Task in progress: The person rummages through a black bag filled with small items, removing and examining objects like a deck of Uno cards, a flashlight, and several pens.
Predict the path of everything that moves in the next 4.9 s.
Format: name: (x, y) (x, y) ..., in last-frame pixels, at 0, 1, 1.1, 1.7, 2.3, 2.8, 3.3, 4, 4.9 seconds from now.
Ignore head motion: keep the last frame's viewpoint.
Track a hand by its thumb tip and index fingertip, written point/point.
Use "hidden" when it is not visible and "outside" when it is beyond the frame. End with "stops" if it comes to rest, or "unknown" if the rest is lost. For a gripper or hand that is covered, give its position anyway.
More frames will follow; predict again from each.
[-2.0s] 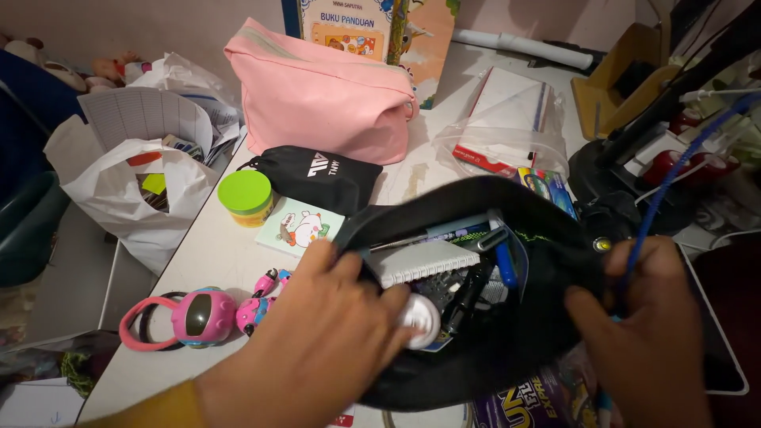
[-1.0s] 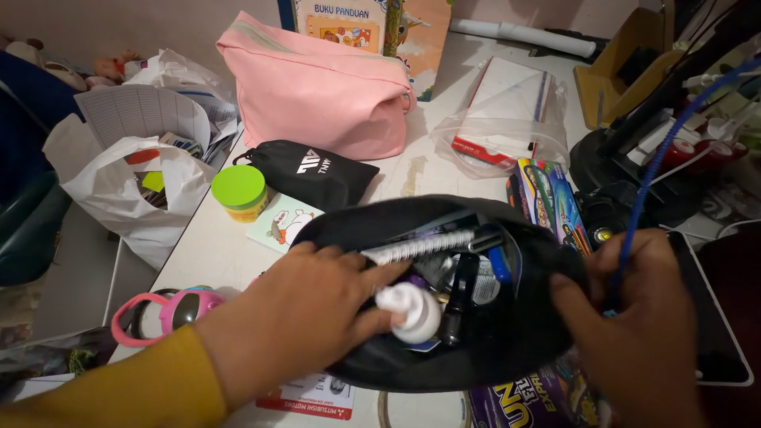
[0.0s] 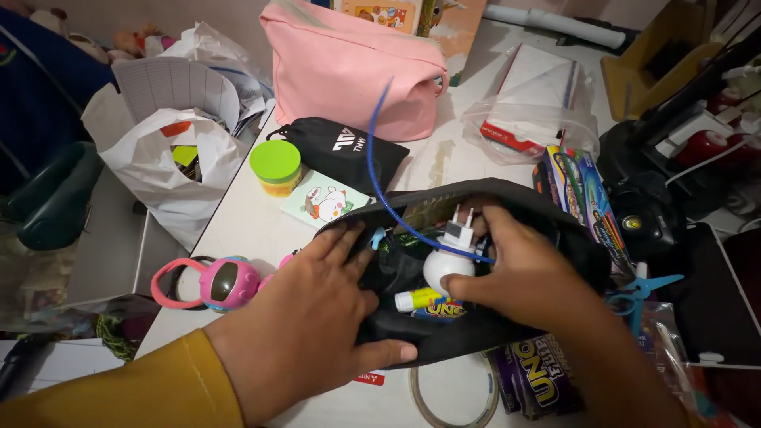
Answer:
black fabric bag: (464, 276) (479, 269) (481, 267) (471, 258) (477, 271) (471, 271) (475, 276) stops
blue plastic ripcord: (380, 196) (619, 95) (608, 107) (687, 102) (686, 105) (671, 105) (663, 105) (434, 177) (604, 165)
white round plug-in device: (449, 264) (565, 235) (566, 238) (625, 248) (612, 252) (594, 256) (587, 261) (502, 287) (502, 296)
black ribbed plastic piece: hidden hidden hidden hidden hidden hidden (419, 239) (398, 222) (503, 232)
small spiral notebook: (440, 214) (456, 206) (451, 206) (456, 200) (466, 214) stops
left hand: (408, 359)/(358, 297) (390, 247)/(393, 247) (378, 258)/(386, 254) (371, 251)/(386, 235) (393, 233)/(404, 228) (406, 228)/(401, 242) (394, 248)/(399, 237) (381, 249)/(382, 272) (454, 307)/(460, 223)
right hand: (445, 285)/(456, 215) (600, 208)/(507, 197) (596, 215)/(507, 201) (647, 200)/(536, 191) (645, 205)/(535, 195) (629, 211)/(520, 200) (624, 216)/(516, 204) (492, 256)/(495, 237) (557, 232)/(535, 221)

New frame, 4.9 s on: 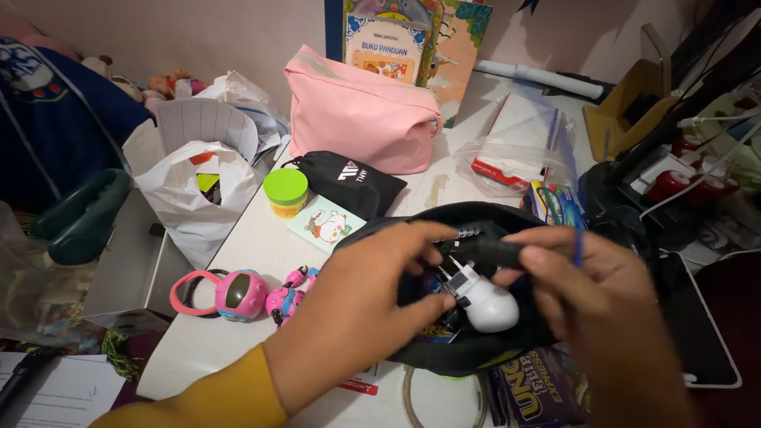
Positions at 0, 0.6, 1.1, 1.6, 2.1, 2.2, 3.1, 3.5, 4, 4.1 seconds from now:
blue plastic ripcord: (573, 196) (726, 242) (732, 213) (757, 271) (692, 199) (703, 195) (622, 201) (663, 185) (572, 201) (548, 209)
white round plug-in device: (485, 303) (410, 262) (393, 272) stops
black ribbed plastic piece: (490, 252) (622, 227) (584, 263) (599, 257) (601, 284) (590, 290) (554, 286) (559, 277) (549, 295) (543, 313)
black and red toy launcher: hidden hidden hidden (487, 275) (498, 274) (501, 273) (507, 272) (490, 260) hidden hidden
left hand: (444, 313)/(450, 241) (389, 296)/(389, 264) (499, 342)/(488, 322) (495, 305)/(484, 255) (485, 277)/(505, 269) (487, 281)/(504, 267) (517, 302)/(494, 236) (476, 265)/(485, 245) (500, 355)/(481, 300) (475, 377)/(441, 323)
right hand: (535, 252)/(518, 244) (646, 240)/(636, 231) (627, 260)/(604, 260) (646, 266)/(628, 254) (643, 282)/(607, 260) (636, 286)/(603, 260) (588, 292)/(574, 269) (606, 267)/(591, 287) (580, 283)/(577, 286) (571, 308)/(577, 306)

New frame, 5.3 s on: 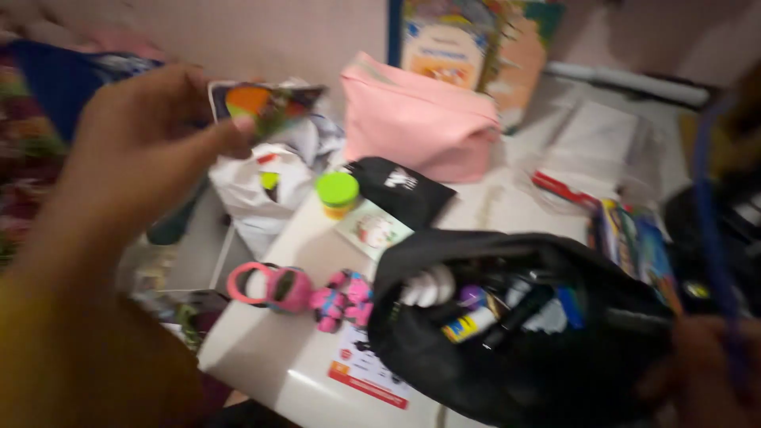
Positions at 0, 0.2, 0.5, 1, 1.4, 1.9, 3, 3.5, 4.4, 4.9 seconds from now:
black fabric bag: (517, 333) (517, 333) (517, 333) (517, 333) (517, 333) (503, 327) (516, 332) stops
blue plastic ripcord: (706, 214) (726, 218) (760, 226) outside outside outside outside (736, 230) outside outside
black ribbed plastic piece: (640, 321) (659, 328) (621, 305) (640, 326) (627, 330) (624, 330) (612, 331) (599, 333) (613, 331) (603, 319)
Uno card: (268, 109) (248, 131) (271, 164) stops
purple and blue toy ball: (472, 297) (472, 297) (472, 297) (479, 302) (485, 306) hidden (559, 308) (550, 298) (503, 362) (503, 362)
thin white bent sticks: hidden hidden hidden hidden (510, 290) hidden (587, 337) (567, 280) hidden hidden
left hand: (246, 139)/(248, 115) (234, 137)/(229, 121) (268, 108)/(239, 73) (472, 321)/(467, 313) (500, 295)/(481, 294) (465, 298)/(474, 297) (558, 322)/(584, 287) (546, 292)/(571, 284) (500, 298)/(503, 291) (258, 119)/(258, 114)
right hand: (668, 319)/(665, 330) (667, 310)/(665, 320) (672, 311)/(675, 321) (699, 333)/(691, 338) (683, 336)/(682, 338) (676, 333)/(668, 336) (659, 337)/(651, 336) (642, 334)/(637, 337) (656, 333)/(663, 328) (645, 322)/(654, 321)

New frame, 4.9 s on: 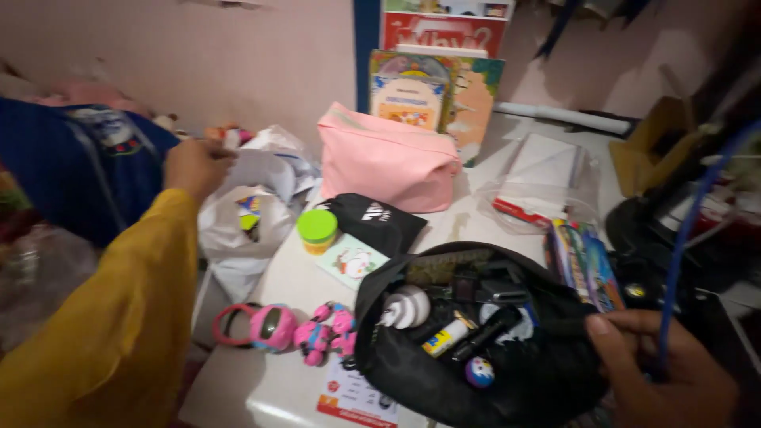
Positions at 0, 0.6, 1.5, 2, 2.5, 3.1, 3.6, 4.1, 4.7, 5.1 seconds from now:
blue plastic ripcord: (684, 232) (608, 280) (737, 276) outside outside outside outside outside outside outside
black ribbed plastic piece: (564, 327) (578, 325) (594, 320) (598, 321) (607, 322) (597, 317) (596, 317) (596, 316) (596, 322) (605, 321)
small black digital meter: (466, 285) (474, 298) (489, 324) (488, 316) (488, 309) (509, 306) (491, 194) (456, 159) (540, 297) (555, 312)
left hand: (233, 163)/(233, 159) (468, 293)/(470, 284) (473, 338)/(495, 301) (465, 332)/(493, 306) (485, 334)/(486, 298) (511, 331)/(501, 285) (524, 232)/(491, 194) (465, 179)/(463, 181) (562, 332)/(537, 281) (573, 342)/(549, 289)
right hand: (598, 327)/(605, 324) (607, 328)/(613, 322) (633, 334)/(626, 317) (642, 336)/(631, 321) (651, 338)/(642, 321) (646, 335)/(636, 319) (637, 338)/(634, 321) (641, 335)/(635, 320) (637, 341)/(631, 323) (636, 339)/(630, 320)

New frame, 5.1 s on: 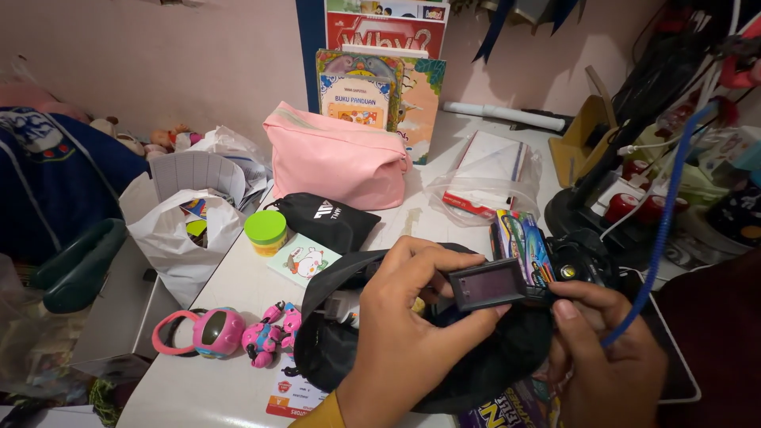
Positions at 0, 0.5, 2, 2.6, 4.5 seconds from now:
blue plastic ripcord: (667, 214) (665, 216) (639, 225) (638, 214) hidden
small black digital meter: (487, 284) (482, 281) (499, 312) (498, 302) hidden
left hand: (497, 307)/(475, 261) (491, 300)/(473, 263) (492, 307)/(506, 312) (525, 343)/(515, 320) (191, 183)/(172, 153)
right hand: (561, 305)/(557, 290) (561, 304)/(557, 288) (540, 319)/(533, 303) (543, 324)/(542, 299) (542, 275)/(540, 265)

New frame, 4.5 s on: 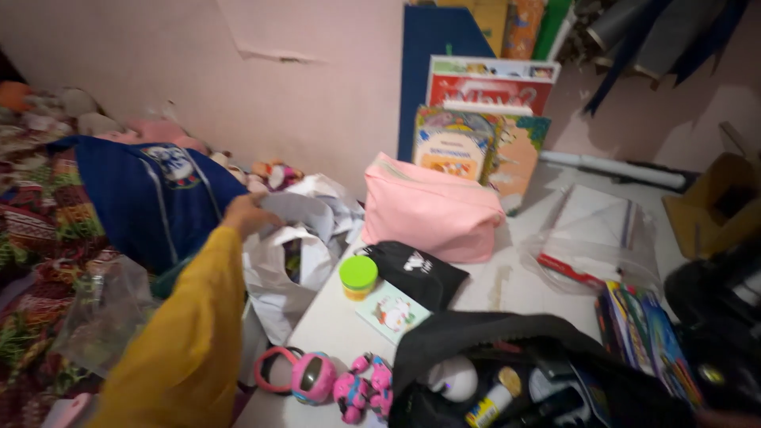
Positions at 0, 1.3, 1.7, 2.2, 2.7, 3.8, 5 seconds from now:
black fabric bag: (523, 386) (525, 424) (523, 414) (521, 411) (524, 420) stops
clear plastic ruler: hidden hidden hidden hidden (568, 402) (606, 406) hidden
left hand: (281, 222)/(268, 194) (497, 365)/(494, 355) (505, 355)/(506, 353) (505, 382)/(504, 354) outside outside (284, 224)/(284, 206)
right hand: (674, 387)/(669, 373) outside/(653, 400) outside/(653, 401) outside/(660, 405) outside/(662, 412) outside/(629, 422) outside/(733, 418)

